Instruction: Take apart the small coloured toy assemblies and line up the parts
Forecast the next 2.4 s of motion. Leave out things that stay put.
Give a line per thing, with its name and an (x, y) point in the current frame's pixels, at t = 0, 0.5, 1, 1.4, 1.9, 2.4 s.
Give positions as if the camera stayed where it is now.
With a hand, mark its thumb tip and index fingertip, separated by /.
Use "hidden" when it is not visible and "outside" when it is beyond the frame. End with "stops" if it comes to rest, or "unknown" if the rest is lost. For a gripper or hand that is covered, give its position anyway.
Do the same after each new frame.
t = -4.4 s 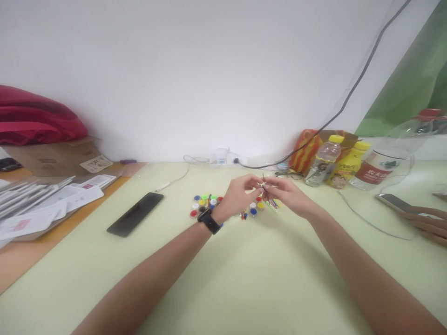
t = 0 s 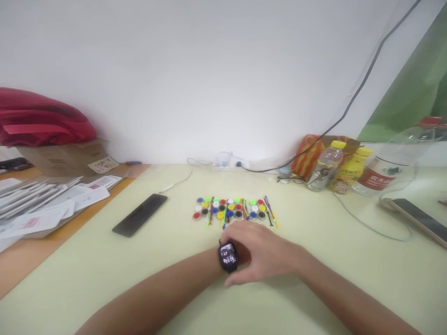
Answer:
left hand: (308, 252)/(297, 246) (243, 268)/(233, 275) (212, 223)/(208, 197) (220, 217)/(220, 198) stops
right hand: (229, 285)/(227, 252) (284, 206)/(280, 198) (284, 214)/(284, 201) (262, 210)/(262, 196) (256, 207)/(255, 194) (254, 206)/(254, 194)

